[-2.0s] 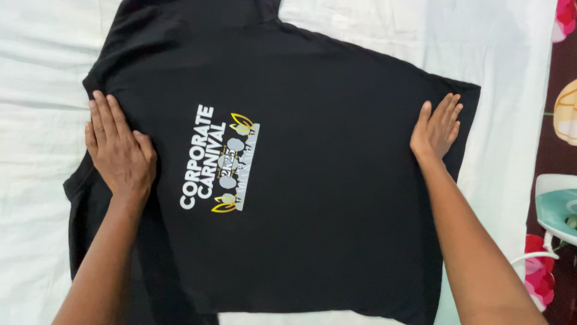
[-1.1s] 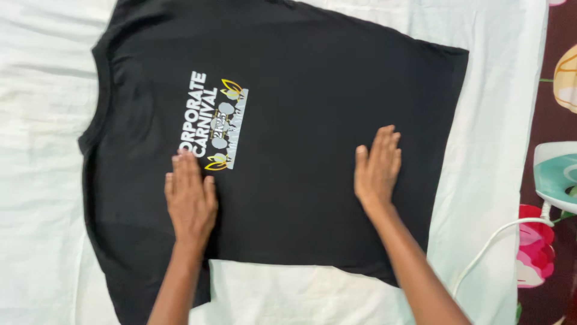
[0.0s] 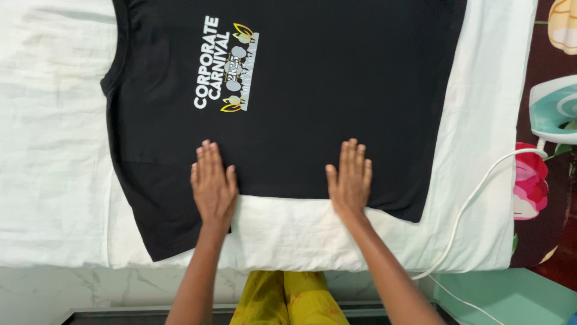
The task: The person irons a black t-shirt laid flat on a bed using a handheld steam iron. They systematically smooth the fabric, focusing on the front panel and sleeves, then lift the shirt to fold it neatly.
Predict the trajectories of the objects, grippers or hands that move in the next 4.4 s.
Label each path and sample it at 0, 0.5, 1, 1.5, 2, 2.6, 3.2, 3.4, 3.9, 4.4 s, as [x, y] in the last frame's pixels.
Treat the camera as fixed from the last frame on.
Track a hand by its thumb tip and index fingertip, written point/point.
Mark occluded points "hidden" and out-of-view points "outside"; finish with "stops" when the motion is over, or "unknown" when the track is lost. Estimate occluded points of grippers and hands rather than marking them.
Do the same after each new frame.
left hand: [232, 165]/[213, 143] [169, 187]/[147, 169] [161, 182]/[136, 164] [150, 141]/[125, 123] [145, 120]/[121, 99] [142, 116]/[116, 95] [138, 115]/[113, 92] [139, 112]/[113, 89] [134, 114]/[106, 89] [181, 153]/[160, 126]
right hand: [329, 165]/[347, 143] [374, 164]/[397, 148] [276, 148]/[285, 118] [204, 118]/[204, 85] [140, 84]/[128, 47] [164, 114]/[157, 82] [195, 72]/[194, 38] [218, 69]/[222, 36] [251, 118]/[263, 90] [285, 176]/[290, 139]

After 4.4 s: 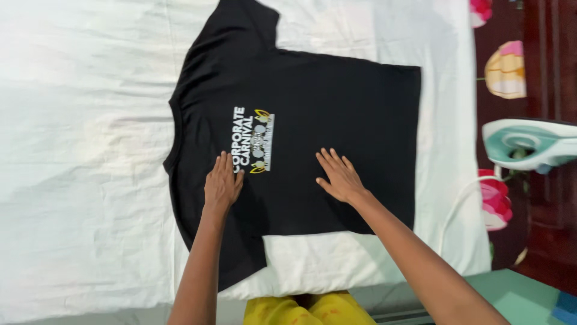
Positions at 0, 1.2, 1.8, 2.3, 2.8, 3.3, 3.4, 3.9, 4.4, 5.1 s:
left hand: [243, 172]/[228, 155] [310, 226]/[291, 191] [340, 201]/[325, 161] [336, 189]/[321, 149] unknown
right hand: [318, 181]/[319, 155] [388, 248]/[394, 201] [394, 228]/[408, 173] [399, 217]/[403, 163] [399, 219]/[398, 167] stops

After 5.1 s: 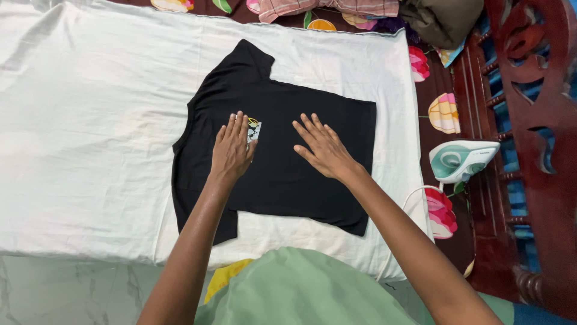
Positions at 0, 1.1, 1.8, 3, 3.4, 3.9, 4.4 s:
black printed t-shirt: [274, 149] [274, 149] [274, 149] [290, 120] [290, 118] [293, 119] [295, 120]
left hand: [254, 138]/[244, 115] [229, 126]/[217, 109] [215, 119]/[201, 107] [194, 113]/[186, 107] [206, 112]/[199, 110] [205, 117]/[198, 112] [207, 116]/[203, 113]
right hand: [295, 149]/[295, 123] [254, 118]/[249, 104] [228, 99]/[215, 86] [213, 77]/[210, 77] [219, 75]/[213, 75] [230, 81]/[219, 75] [236, 84]/[225, 77]

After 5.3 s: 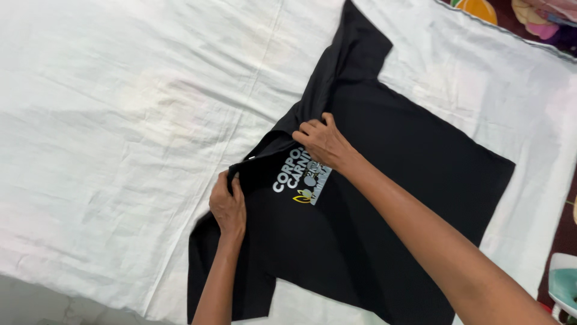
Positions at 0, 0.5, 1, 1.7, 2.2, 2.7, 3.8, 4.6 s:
black printed t-shirt: [344, 187] [372, 224] outside outside outside outside outside outside
left hand: [235, 176]/[231, 170] [271, 191]/[267, 186] [353, 251]/[343, 235] outside unknown
right hand: [308, 138]/[299, 137] [365, 175]/[356, 164] [528, 300]/[534, 279] unknown

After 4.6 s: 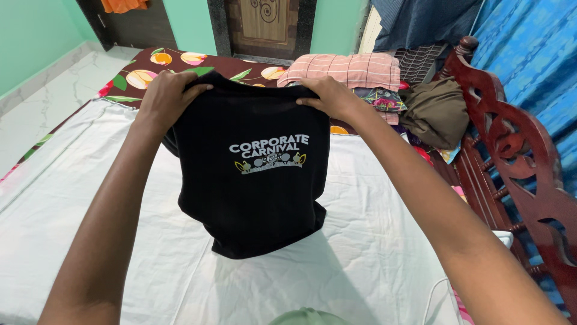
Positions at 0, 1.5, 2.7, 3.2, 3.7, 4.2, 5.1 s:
left hand: [210, 87]/[196, 86] [217, 88]/[207, 84] [215, 93]/[200, 94] [217, 94]/[204, 91] [219, 95]/[206, 93] stops
right hand: [298, 103]/[304, 88] [303, 106]/[309, 93] [301, 109]/[310, 96] [302, 112]/[308, 100] stops

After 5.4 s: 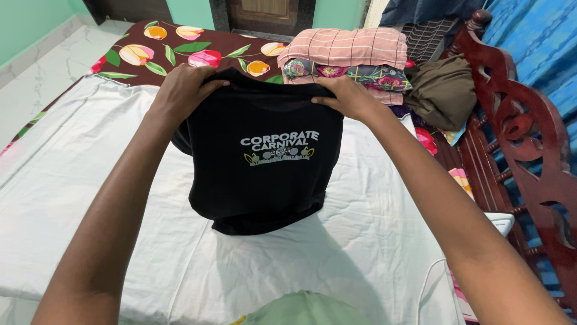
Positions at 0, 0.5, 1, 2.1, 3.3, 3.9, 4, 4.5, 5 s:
left hand: [227, 85]/[213, 80] [228, 86]/[212, 84] [227, 86]/[213, 83] [227, 86]/[211, 86] [226, 88]/[212, 86] [226, 89]/[211, 89] stops

